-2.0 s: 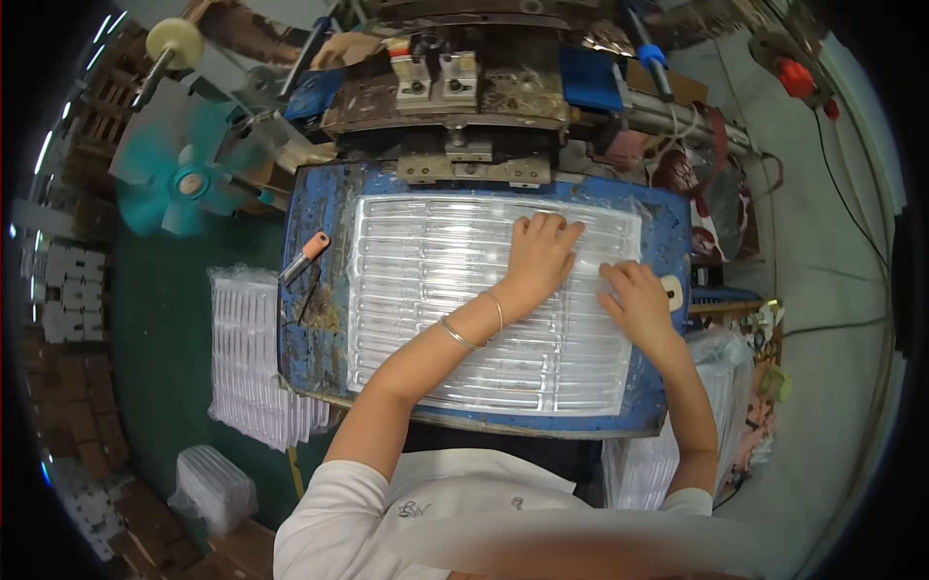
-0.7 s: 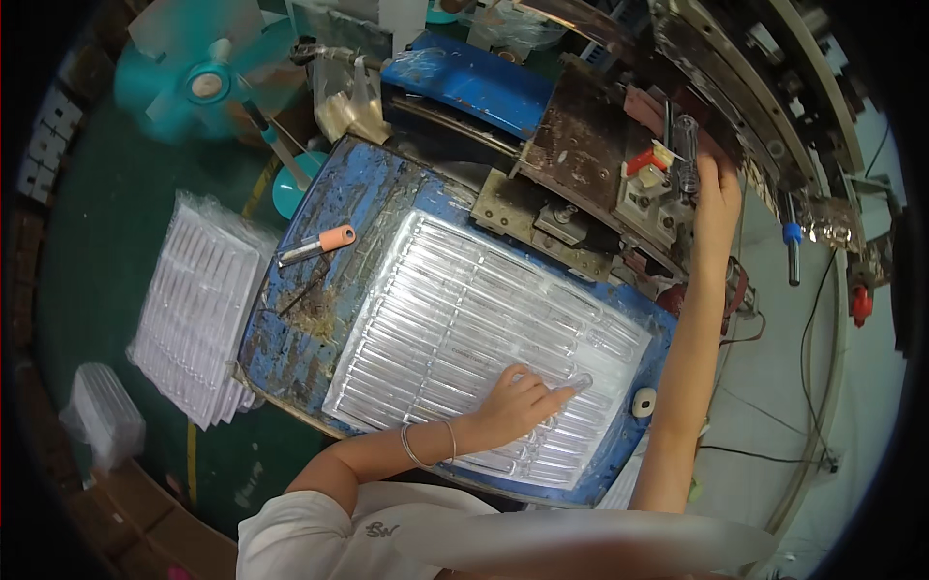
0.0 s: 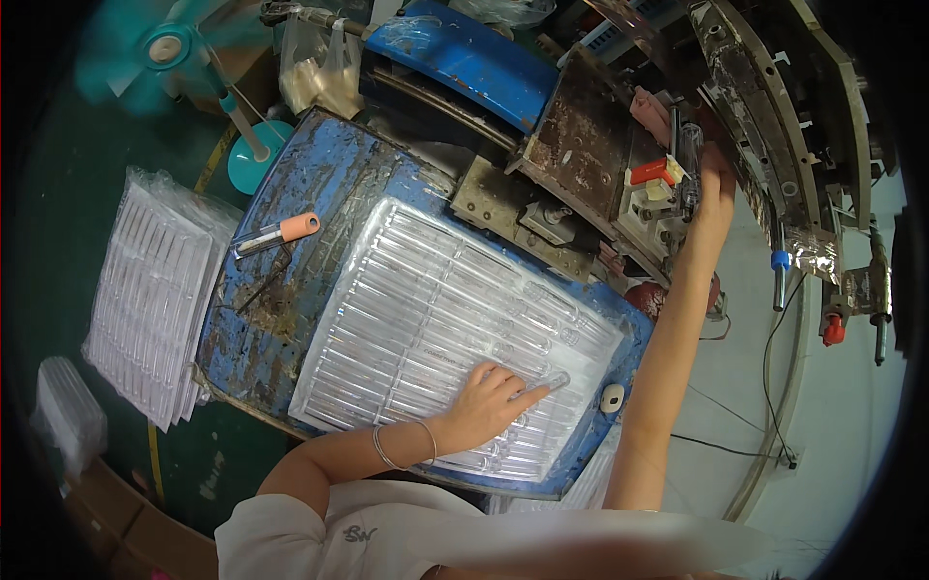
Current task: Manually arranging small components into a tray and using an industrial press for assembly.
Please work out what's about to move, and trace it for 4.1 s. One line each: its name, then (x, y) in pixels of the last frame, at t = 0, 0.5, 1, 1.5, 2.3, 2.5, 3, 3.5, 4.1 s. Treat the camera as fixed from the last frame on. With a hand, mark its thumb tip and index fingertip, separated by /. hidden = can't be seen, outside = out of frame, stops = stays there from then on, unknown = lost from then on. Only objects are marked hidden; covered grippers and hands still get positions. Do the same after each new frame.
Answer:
clear plastic tube: (553, 383) (555, 383) (555, 383) (555, 381) (566, 345) hidden hidden hidden hidden
clear plastic tube: (692, 159) (691, 159) (690, 156) (684, 179) (684, 179) (684, 179) (684, 179) (747, 247) (549, 401)
clear plastic tube: hidden hidden hidden hidden (567, 387) (577, 404) (673, 339) (720, 297) (696, 163)
left hand: (521, 403)/(547, 389) (522, 403)/(547, 389) (521, 405)/(547, 386) (525, 402)/(544, 382) (553, 370)/(581, 348) (605, 508)/(644, 461) (629, 448)/(672, 413) (705, 265)/(736, 263) (524, 414)/(552, 402)
right hand: (714, 158)/(705, 146) (714, 162)/(709, 143) (714, 158)/(710, 142) (736, 238)/(729, 214) (560, 397)/(570, 381) (572, 399)/(580, 386) (680, 340)/(671, 317) (726, 286)/(720, 266) (717, 163)/(709, 150)

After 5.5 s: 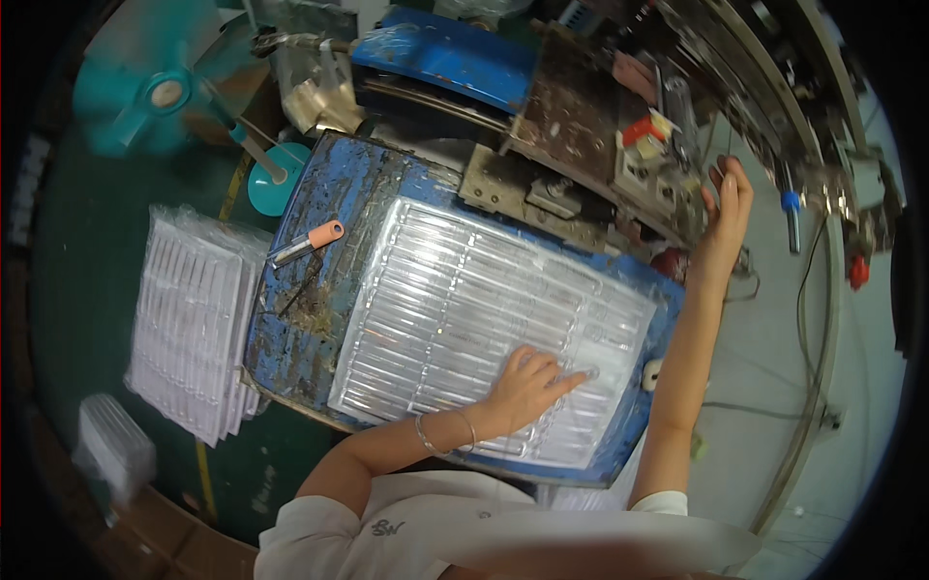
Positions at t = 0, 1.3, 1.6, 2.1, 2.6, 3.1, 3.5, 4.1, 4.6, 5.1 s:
clear plastic slotted tray: (486, 333) (486, 333) (486, 333) (486, 333) (486, 333) (492, 329) (489, 318) stops
clear plastic tube: (679, 113) (679, 113) (679, 113) (679, 113) (679, 113) (679, 113) (679, 113) (679, 113) (697, 131) (613, 356)
clear plastic tube: hidden hidden hidden hidden hidden hidden hidden hidden (589, 353) (615, 412)
left hand: (558, 391)/(583, 378) (218, 316)/(208, 308) (221, 318)/(226, 334) (224, 312)/(234, 324) (315, 324)/(315, 313) (336, 317)/(333, 316) (335, 306)/(332, 308) (480, 267)/(477, 231) (681, 163)/(686, 148) (583, 361)/(605, 355)
right hand: (734, 184)/(728, 165) (621, 416)/(621, 410) (622, 412)/(612, 408) (627, 407)/(618, 401) (638, 418)/(643, 409) (601, 389)/(604, 380) (604, 378)/(606, 369) (615, 383)/(629, 366) (586, 377)/(597, 359) (631, 416)/(628, 404)

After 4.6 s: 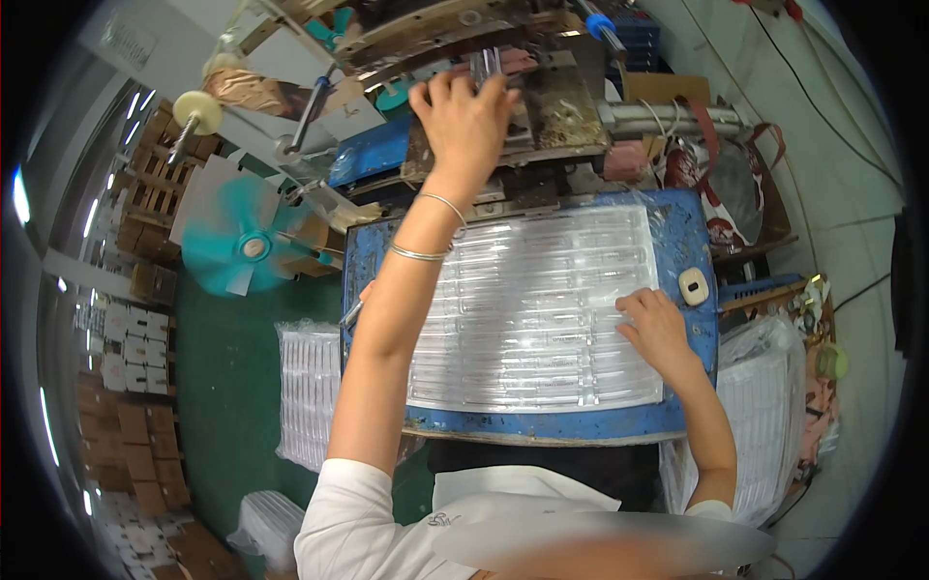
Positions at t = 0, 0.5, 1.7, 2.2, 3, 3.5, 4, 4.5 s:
clear plastic tube: (489, 70) (621, 294) hidden hidden hidden hidden hidden hidden
clear plastic tube: (621, 304) (687, 358) (532, 67) (519, 62) (518, 58) (521, 59) hidden hidden
clear plastic tube: hidden hidden (625, 324) (631, 340) (635, 352) (636, 347) (598, 327) (584, 316)
left hand: (512, 97)/(501, 87) (608, 312)/(620, 297) (609, 345)/(604, 327) (615, 357)/(609, 341) (623, 366)/(616, 348) (623, 366)/(616, 348) (598, 343)/(588, 319) (565, 337)/(550, 306)
right hand: (625, 329)/(625, 305) (699, 355)/(695, 343) (516, 50)/(531, 48) (503, 47)/(519, 41) (508, 46)/(516, 38) (525, 42)/(536, 38) (602, 334)/(591, 303) (597, 335)/(594, 307)

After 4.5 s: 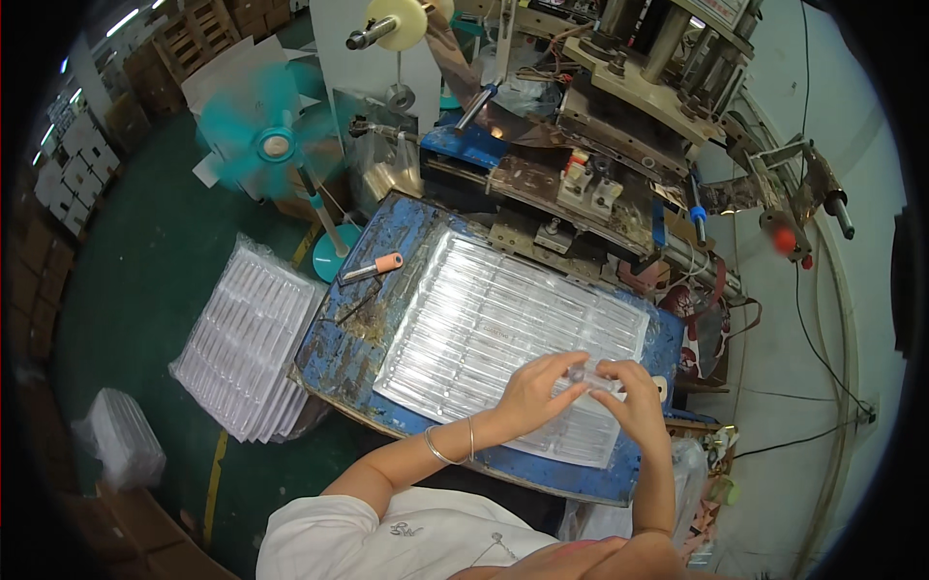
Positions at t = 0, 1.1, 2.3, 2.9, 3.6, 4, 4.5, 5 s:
clear plastic tube: hidden (645, 165) (590, 403) (589, 403) (589, 400) (590, 406) (615, 398) (591, 378)
clear plastic tube: (592, 377) (691, 260) (607, 152) (609, 153) (611, 163) stops
left hand: (581, 387)/(582, 358) (639, 189)/(652, 177) (571, 420)/(591, 402) (569, 421)/(589, 402) (570, 420)/(589, 400) (568, 424)/(590, 404) (598, 408)/(610, 392) (576, 398)/(595, 372)
right hand: (598, 395)/(606, 372) (710, 266)/(709, 255) (657, 158)/(652, 150) (652, 160)/(649, 154) unknown

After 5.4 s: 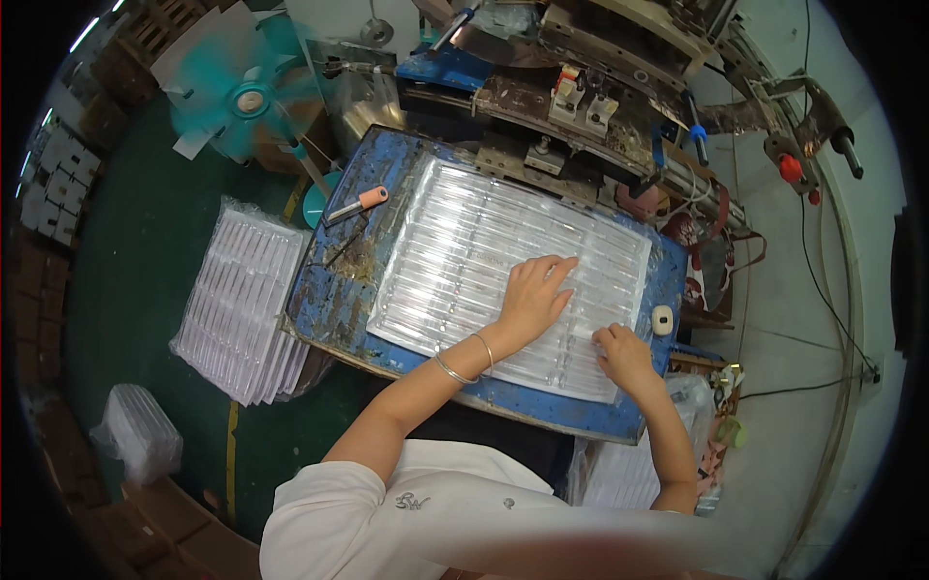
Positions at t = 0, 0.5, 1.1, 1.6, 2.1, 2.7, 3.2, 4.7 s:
clear plastic tube: (592, 84) (592, 84) (621, 72) (597, 339) hidden hidden hidden hidden
clear plastic tube: (595, 339) (597, 346) (672, 375) (668, 403) (673, 319) (663, 146) (619, 78) (622, 81)
left hand: (568, 294)/(574, 261) (587, 159)/(588, 123) (633, 107)/(627, 94) (589, 354)/(603, 350) (581, 377)/(586, 359) (596, 367)/(600, 346) (599, 364)/(599, 348) (593, 370)/(594, 350)
right hand: (605, 356)/(600, 341) (612, 365)/(616, 348) (662, 393)/(676, 380) (660, 410)/(668, 397) (679, 327)/(682, 304) (681, 145)/(691, 137) (641, 72)/(647, 70) (648, 80)/(647, 79)

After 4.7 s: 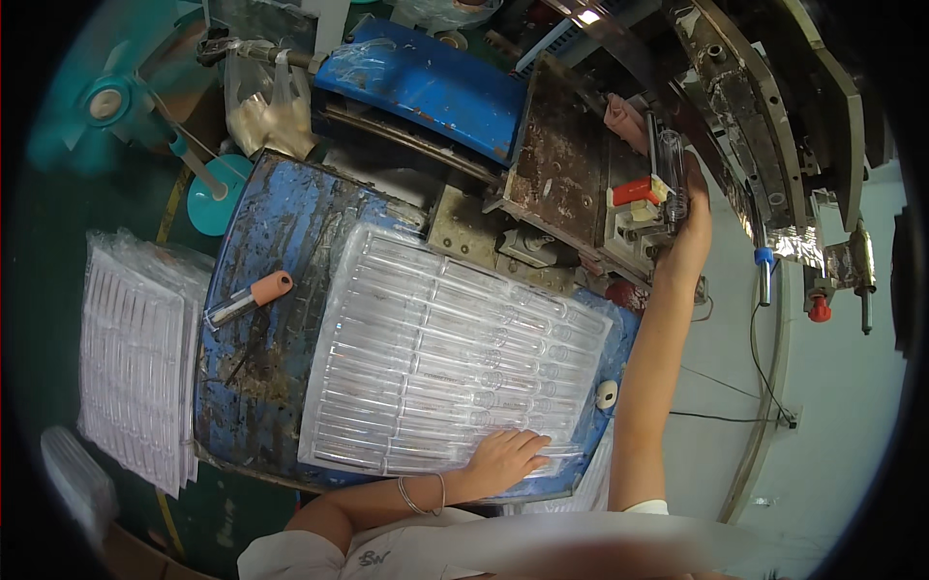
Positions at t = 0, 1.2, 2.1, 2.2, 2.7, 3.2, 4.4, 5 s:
clear plastic tube: (672, 171) (672, 170) (667, 175) (667, 175) (667, 175) (667, 175) (552, 449) (531, 452)
clear plastic tube: (559, 452) (539, 452) (557, 444) (571, 465) (559, 476) (560, 446) (668, 174) (669, 164)
left hand: (545, 462)/(545, 442) (532, 456)/(548, 440) (542, 452)/(554, 437) (555, 469)/(567, 454) (542, 484)/(559, 452) (547, 465)/(568, 439) (530, 460)/(538, 445) (509, 460)/(527, 450)
right hand: (697, 175)/(682, 156) (699, 171)/(684, 154) (734, 243)/(712, 214) (726, 304)/(708, 275) (627, 458)/(619, 433) (560, 463)/(563, 429) (694, 171)/(680, 162) (693, 166)/(682, 152)

